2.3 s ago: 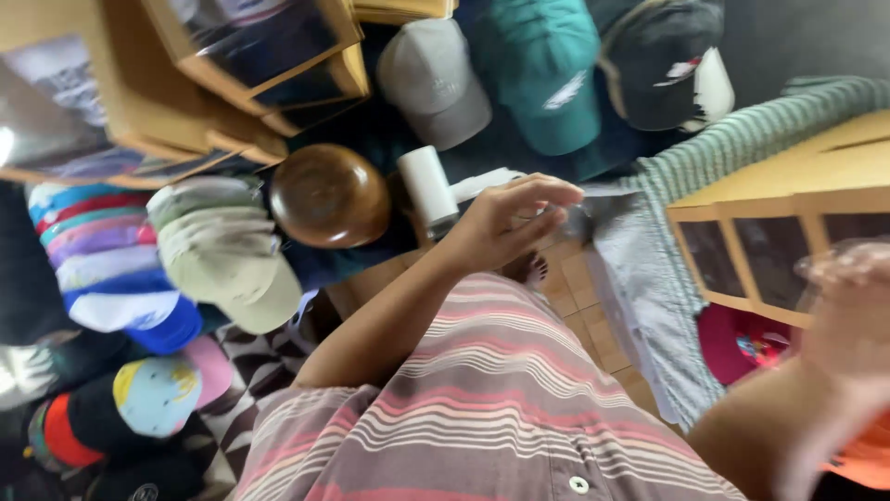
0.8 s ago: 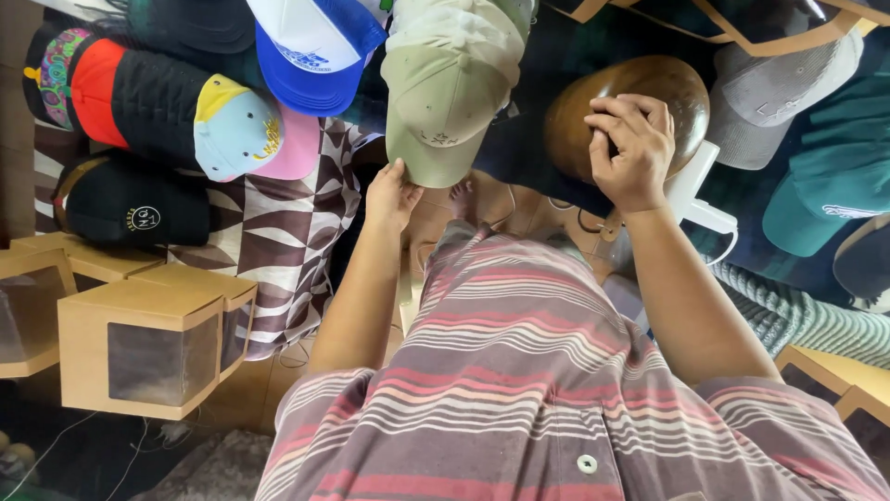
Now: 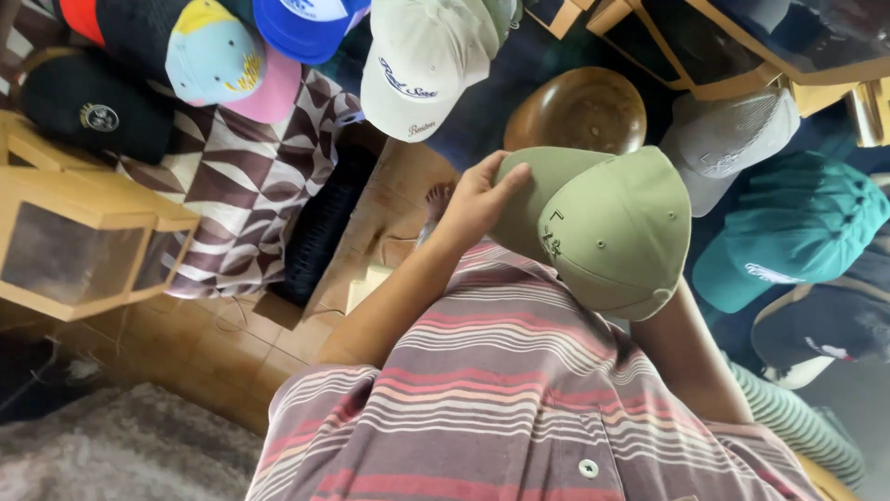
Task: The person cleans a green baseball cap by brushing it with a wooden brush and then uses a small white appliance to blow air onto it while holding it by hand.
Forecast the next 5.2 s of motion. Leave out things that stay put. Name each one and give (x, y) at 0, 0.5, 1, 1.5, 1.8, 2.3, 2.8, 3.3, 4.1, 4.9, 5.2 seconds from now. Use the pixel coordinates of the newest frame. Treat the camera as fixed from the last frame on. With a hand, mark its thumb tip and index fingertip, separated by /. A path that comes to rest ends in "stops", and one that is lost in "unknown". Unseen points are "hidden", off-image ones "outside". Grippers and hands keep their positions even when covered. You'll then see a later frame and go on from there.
light green baseball cap: (601, 225) (574, 147) (573, 135) (570, 144) (572, 148) (569, 148) (569, 146) (574, 145) (583, 139) (577, 155) (573, 156)
left hand: (527, 168)/(530, 164) (471, 172)/(480, 175) (518, 189)/(485, 162) (519, 208)/(498, 167) (533, 213)/(496, 164) (510, 180)/(497, 148) (499, 161)/(501, 130) (499, 176)/(499, 134) (549, 71)/(579, 66) (556, 81)/(567, 73) (561, 71)/(575, 68)
right hand: (662, 103)/(638, 88) (705, 77)/(704, 63) (650, 86)/(629, 74) (652, 71)/(629, 81) (667, 103)/(633, 86) (660, 108)/(625, 91) (656, 100)/(628, 89) (649, 151)/(638, 117) (661, 146)/(647, 111) (594, 211)/(591, 200) (570, 220)/(590, 204)

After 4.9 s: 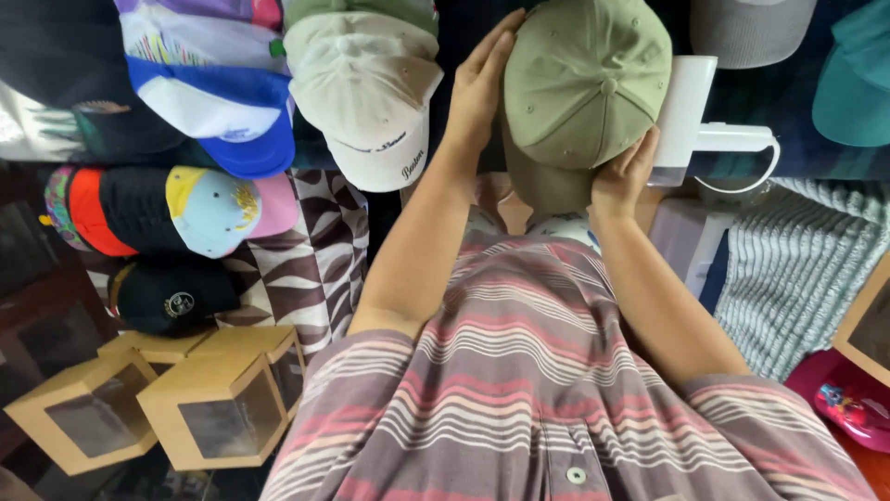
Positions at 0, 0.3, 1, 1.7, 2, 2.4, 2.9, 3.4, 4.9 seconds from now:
light green baseball cap: (584, 95) (581, 92) (567, 100) (562, 105) (566, 110) (567, 99) (566, 106) (557, 112) (609, 135)
wooden brush: (602, 161) (602, 161) (602, 161) (602, 161) (602, 161) (602, 161) (602, 161) (602, 161) (715, 74)
white handheld steamer: (684, 122) (684, 122) (684, 122) (684, 122) (684, 122) (684, 122) (666, 128) (682, 123) (703, 145)
left hand: (512, 37)/(520, 12) (512, 18)/outside (493, 141)/(506, 153) (495, 151)/(503, 159) (532, 187)/(502, 162) (557, 191)/(501, 157) (543, 197)/(497, 143) (583, 223)/(585, 211) (611, 128)/(617, 99)
right hand: (639, 134)/(629, 124) (615, 152)/(631, 121) (610, 156)/(603, 154) (600, 167)/(598, 167) (563, 177)/(638, 116) (552, 196)/(615, 142) (699, 175)/(710, 121) (719, 152)/(718, 119) (742, 127)/(749, 56)

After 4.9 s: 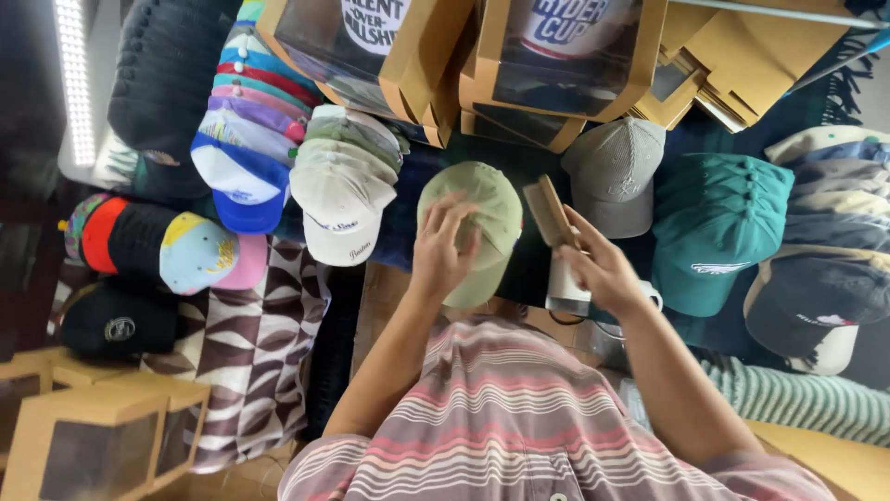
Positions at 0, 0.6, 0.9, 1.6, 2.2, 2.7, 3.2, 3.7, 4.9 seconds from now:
light green baseball cap: (473, 230) (445, 240) (442, 234) (444, 238) (459, 239) (471, 231) (471, 239) (474, 234) (458, 235)
wooden brush: (552, 217) (473, 169) (478, 206) (469, 190) (546, 184) (508, 154) (516, 182) (568, 228) (429, 168)
left hand: (476, 227)/(475, 206) (461, 248)/(432, 180) (452, 246)/(429, 181) (449, 250)/(419, 187) (447, 248)/(414, 201) (446, 242)/(412, 213) (465, 239)/(430, 205) (487, 224)/(456, 185) (466, 245)/(416, 216)
right hand: (566, 251)/(568, 209) (467, 205)/(465, 176) (471, 235)/(472, 207) (484, 227)/(490, 221) (557, 217)/(551, 204) (527, 185)/(523, 165) (537, 218)/(534, 191) (595, 256)/(587, 234) (437, 162)/(419, 164)

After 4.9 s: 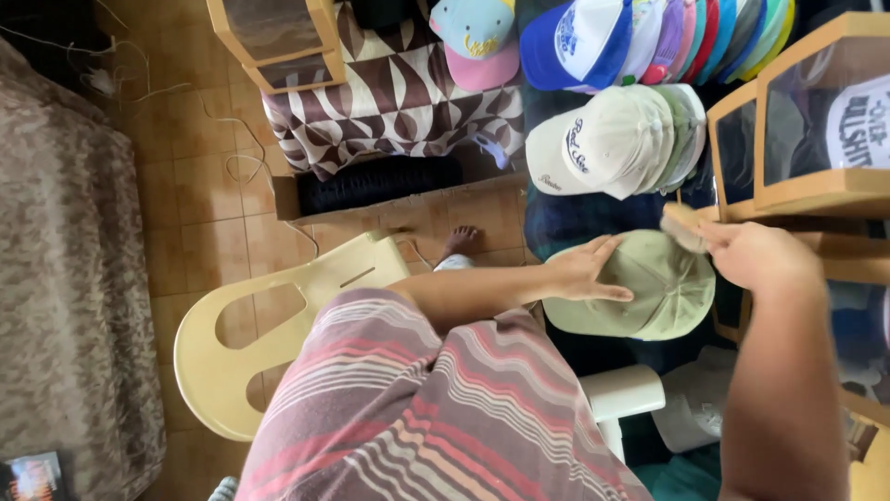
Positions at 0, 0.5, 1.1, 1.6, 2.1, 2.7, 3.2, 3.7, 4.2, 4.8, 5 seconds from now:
light green baseball cap: (640, 285) (633, 288) (622, 287) (622, 287) (622, 287) (624, 295) (629, 293) (629, 295) (632, 296) (635, 300) (618, 295)
wooden brush: (690, 230) (659, 208) (655, 202) (660, 237) (711, 311) (704, 332) (708, 345) (701, 329) (685, 342) (637, 354) (690, 332)
left hand: (634, 297)/(624, 231) (595, 288)/(600, 255) (577, 263)/(593, 251) (579, 220)/(596, 211) (600, 228)/(614, 220) (639, 275)/(653, 231) (642, 277)/(658, 229) (641, 272)/(654, 224) (648, 280)/(656, 226) (665, 305)/(691, 286) (661, 321)/(690, 315)
right hand: (725, 243)/(701, 221) (678, 197)/(683, 208) (657, 206)/(673, 230) (685, 266)/(654, 244) (714, 338)/(719, 321) (708, 372)/(697, 364) (707, 381)/(711, 357) (688, 367)/(706, 346) (665, 375)/(684, 359) (606, 373)/(632, 371) (654, 346)/(679, 347)

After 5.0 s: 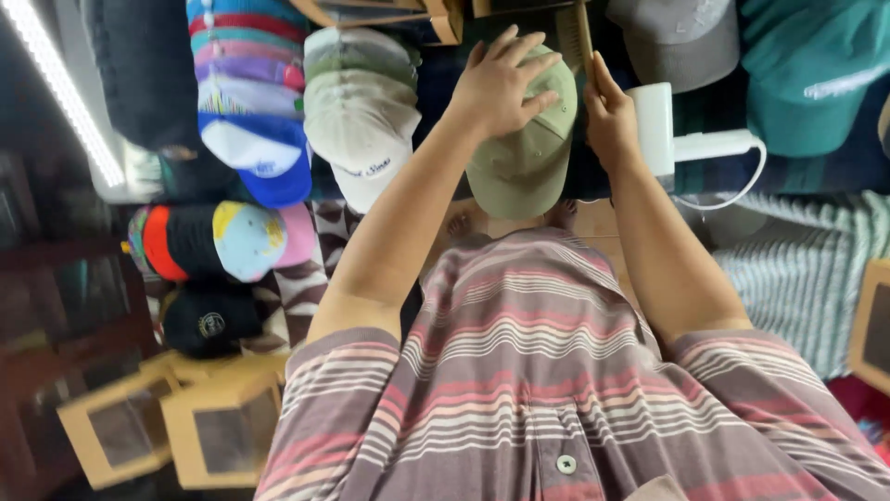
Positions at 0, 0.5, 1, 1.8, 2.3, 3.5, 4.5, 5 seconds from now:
light green baseball cap: (523, 134) (521, 135) (525, 139) (523, 151) (514, 147) (512, 140) (513, 127) (509, 123)
wooden brush: (580, 45) (563, 197) (536, 226) (525, 261) (560, 179) (550, 79) (556, 56) (559, 45)
left hand: (555, 96)/(555, 55) (549, 94)/(557, 55) (546, 92)/(554, 55) (540, 94)/(540, 67) (538, 94)/(536, 65) (517, 76)/(528, 56) (478, 69)/(479, 41) (474, 74)/(469, 50)
right hand: (591, 90)/(597, 57) (550, 232)/(570, 207) (523, 262)/(544, 237) (511, 294)/(524, 274) (531, 217)/(556, 195) (546, 130)/(560, 90) unknown

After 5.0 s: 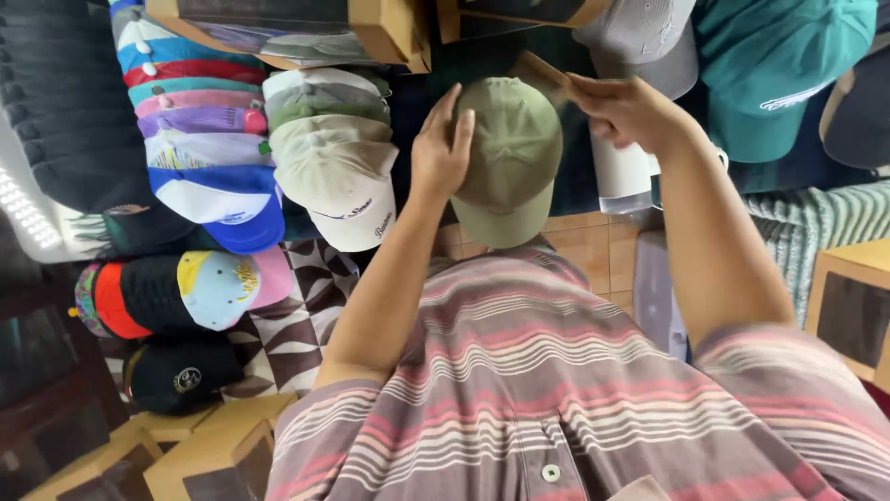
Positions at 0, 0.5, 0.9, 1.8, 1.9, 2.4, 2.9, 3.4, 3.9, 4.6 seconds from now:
light green baseball cap: (505, 160) (514, 156) (516, 156) (501, 170) (500, 168) (476, 169) (481, 169) (493, 162) stops
wooden brush: (548, 79) (547, 83) (580, 128) (544, 250) (554, 253) (504, 177) (449, 180) (460, 115) (443, 95) (435, 99)
left hand: (467, 116)/(456, 87) (462, 106)/(460, 91) (461, 109)/(458, 95) (459, 166)/(435, 132) (458, 168)/(436, 134) (471, 225)/(458, 185) (453, 222)/(429, 170) (448, 167)/(440, 129) (423, 147)/(422, 112) (422, 118)/(427, 103)
right hand: (573, 95)/(562, 91) (580, 112)/(563, 88) (623, 159)/(598, 141) (555, 287)/(562, 259) (552, 292)/(564, 261) (512, 241)/(528, 199) (505, 144)/(490, 122) (517, 110)/(506, 81) (510, 112)/(502, 73) (513, 118)/(502, 78)

